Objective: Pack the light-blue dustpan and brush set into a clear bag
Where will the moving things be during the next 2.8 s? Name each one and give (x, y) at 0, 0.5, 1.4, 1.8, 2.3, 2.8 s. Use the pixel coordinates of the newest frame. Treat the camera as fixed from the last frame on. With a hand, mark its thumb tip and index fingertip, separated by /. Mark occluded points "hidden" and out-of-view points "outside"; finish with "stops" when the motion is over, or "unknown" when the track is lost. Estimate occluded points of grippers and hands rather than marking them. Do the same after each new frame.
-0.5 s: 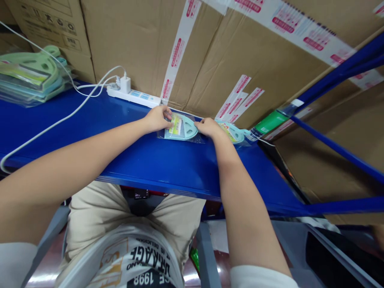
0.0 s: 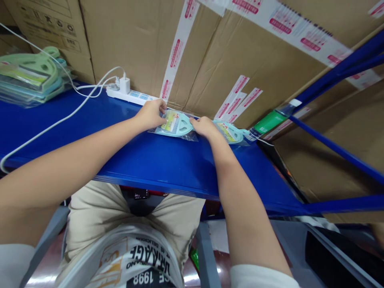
light-blue dustpan and brush set in clear bag: (176, 125) (176, 117) (176, 110) stops
yellow and white label card: (171, 122) (172, 114) (171, 106) (169, 104) (172, 109) (172, 109)
left hand: (164, 122)/(166, 113) (165, 118)/(164, 107) (166, 112)/(163, 99) (164, 104)/(161, 95) (165, 114)/(165, 105) (162, 107)/(163, 103)
right hand: (189, 119)/(191, 131) (190, 113)/(191, 126) (192, 106)/(191, 122) stops

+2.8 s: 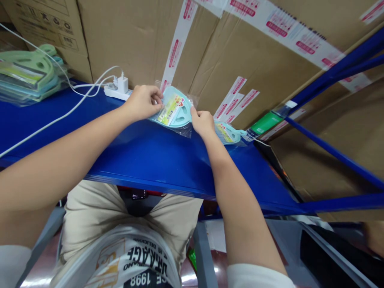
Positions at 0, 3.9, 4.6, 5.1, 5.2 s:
light-blue dustpan and brush set in clear bag: (175, 110) hidden (73, 102) (78, 105) (78, 104)
yellow and white label card: (170, 110) hidden (74, 99) (79, 103) (79, 102)
right hand: (190, 107)/(189, 123) (191, 107)/(188, 119) (188, 111)/(186, 120) (186, 114)/(186, 122) (186, 114)/(185, 122)

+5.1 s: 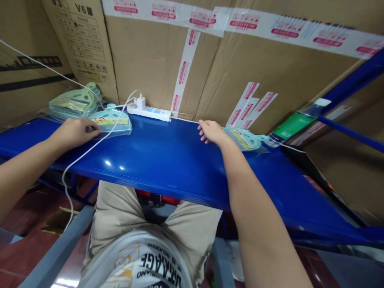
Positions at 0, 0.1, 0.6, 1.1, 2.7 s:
light-blue dustpan and brush set in clear bag: (244, 140) (244, 140) (244, 140) (228, 138) (186, 130)
left hand: (95, 133)/(97, 133) (97, 130)/(97, 130) (137, 102)/(130, 103) (182, 136)/(183, 139) (177, 128)/(176, 127)
right hand: (198, 122)/(197, 130) (198, 123)/(197, 130) (251, 122)/(250, 123) (226, 143)/(234, 139) (204, 125)/(211, 132)

